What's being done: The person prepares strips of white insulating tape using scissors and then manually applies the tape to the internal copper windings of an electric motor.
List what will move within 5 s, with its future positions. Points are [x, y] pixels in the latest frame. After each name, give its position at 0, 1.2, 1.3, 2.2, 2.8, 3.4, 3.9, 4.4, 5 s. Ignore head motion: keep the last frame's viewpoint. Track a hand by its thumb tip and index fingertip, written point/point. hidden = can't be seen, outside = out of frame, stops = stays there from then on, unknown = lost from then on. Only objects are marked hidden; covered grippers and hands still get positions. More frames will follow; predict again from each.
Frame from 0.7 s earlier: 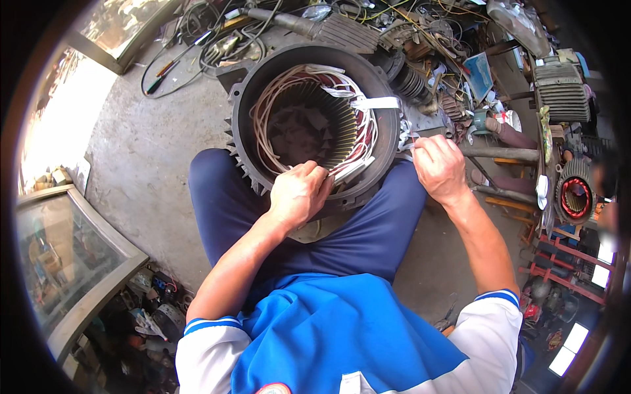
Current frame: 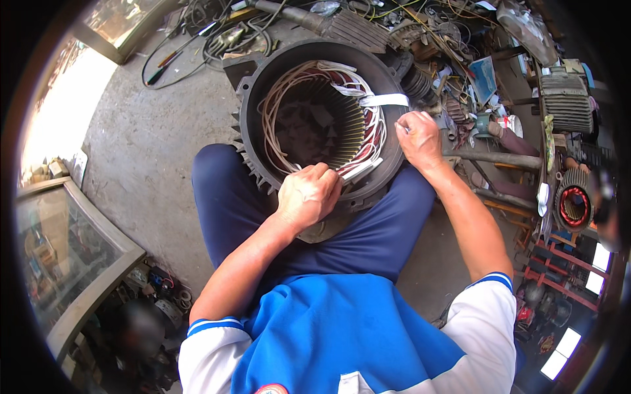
long white insulating tape strip: [402, 110] [402, 104] [402, 104] [392, 98] [388, 104] [381, 103] [400, 129] [288, 163] [282, 185]
left hand: [338, 181]/[328, 185] [337, 182]/[326, 187] [337, 182]/[326, 187] [347, 159]/[346, 155] [344, 121]/[341, 121] [291, 169]/[285, 170] [265, 184]/[255, 112] [102, 237]/[132, 238] [246, 200]/[258, 175]
right hand: [398, 124]/[404, 126] [395, 120]/[401, 121] [396, 120]/[402, 122] [378, 108]/[379, 109] [370, 111]/[371, 111] [404, 136]/[408, 120] [331, 149]/[329, 160] [329, 132]/[333, 127] [193, 284]/[195, 275]

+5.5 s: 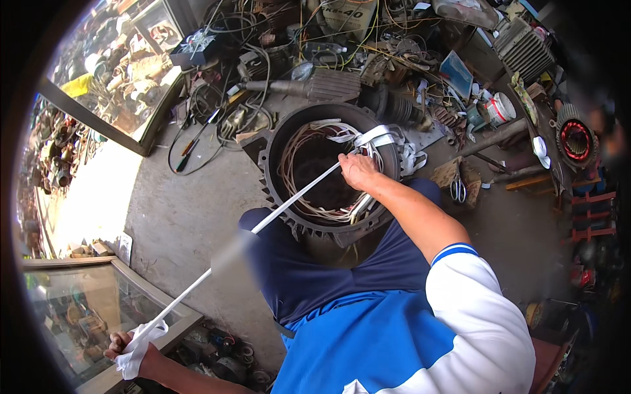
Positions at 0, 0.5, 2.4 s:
long white insulating tape strip: [271, 217] [291, 238] [291, 211]
left hand: [109, 343]/[121, 339] [294, 232]/[292, 221] [280, 224]/[276, 209]
right hand: [343, 168]/[342, 160] [238, 327]/[237, 317] [231, 334]/[216, 323]

